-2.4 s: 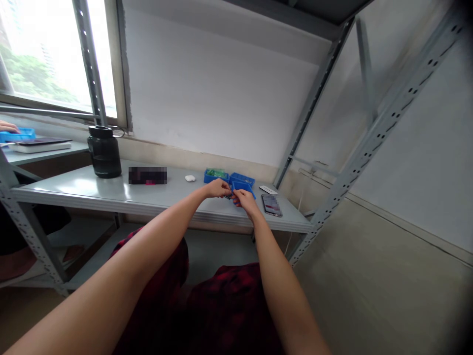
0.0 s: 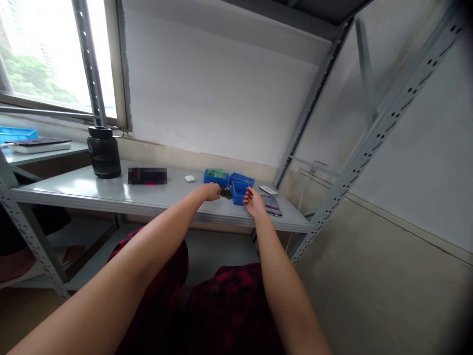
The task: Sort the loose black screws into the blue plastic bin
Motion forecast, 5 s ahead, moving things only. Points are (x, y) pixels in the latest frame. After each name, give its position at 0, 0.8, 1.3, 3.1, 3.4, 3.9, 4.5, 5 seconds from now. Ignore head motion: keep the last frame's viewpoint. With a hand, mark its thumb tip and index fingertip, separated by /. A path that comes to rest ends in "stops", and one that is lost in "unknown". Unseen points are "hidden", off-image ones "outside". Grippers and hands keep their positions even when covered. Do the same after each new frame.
small bunch of black screws: (248, 193) (240, 192) (238, 192) hidden hidden hidden hidden hidden
left hand: (218, 198)/(218, 199) (233, 193)/(229, 198) (234, 194)/(233, 197) unknown
right hand: (247, 185)/(248, 190) (239, 185)/(241, 191) (237, 186)/(239, 192) (247, 196)/(244, 197) (245, 196)/(243, 197) (241, 198)/(239, 196) stops

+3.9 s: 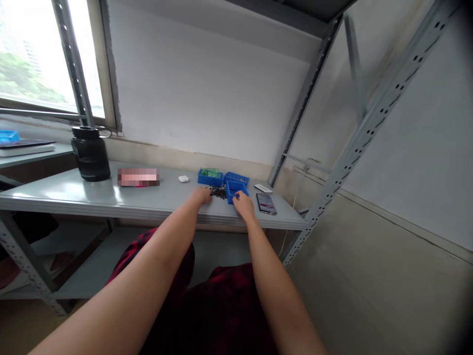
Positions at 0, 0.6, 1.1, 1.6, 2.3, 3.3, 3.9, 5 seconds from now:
small bunch of black screws: hidden (214, 192) (215, 192) (223, 188) stops
left hand: (211, 200)/(212, 196) (211, 196)/(211, 197) (211, 195)/(212, 195) (221, 190)/(223, 190) (223, 189)/(225, 191) (223, 190)/(223, 193) (227, 187)/(226, 189) (228, 192)/(226, 193)
right hand: (235, 198)/(233, 195) (234, 198)/(233, 195) (234, 198)/(233, 195) (229, 193)/(228, 189) (229, 190)/(227, 191) stops

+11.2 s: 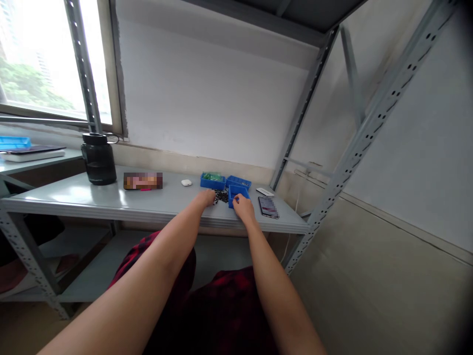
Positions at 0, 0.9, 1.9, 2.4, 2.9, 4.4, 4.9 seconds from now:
small bunch of black screws: (217, 196) (225, 188) (227, 190) stops
left hand: (213, 203)/(213, 203) (226, 188)/(226, 191) (229, 190)/(229, 193) (229, 190)/(228, 193) (233, 188)/(231, 187) (231, 192)/(230, 195) (229, 191)/(229, 195)
right hand: (235, 200)/(234, 200) (230, 195)/(228, 190) (232, 190)/(232, 192) stops

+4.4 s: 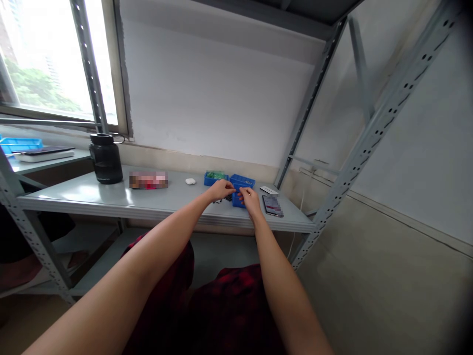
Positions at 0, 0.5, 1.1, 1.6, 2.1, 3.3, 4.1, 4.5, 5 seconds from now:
small bunch of black screws: (236, 190) (234, 189) (233, 188) (233, 188) (233, 190) (244, 195) hidden hidden hidden
left hand: (235, 191)/(234, 194) (233, 190)/(233, 194) (231, 190)/(231, 194) (231, 191)/(231, 194) (233, 190)/(232, 193) (226, 195)/(225, 196) (213, 203)/(213, 202) stops
right hand: (240, 188)/(239, 192) (239, 188)/(238, 192) (238, 190)/(237, 191) (237, 192)/(235, 191) (231, 193)/(230, 194) (243, 193)/(241, 194) (242, 196)/(240, 197) stops

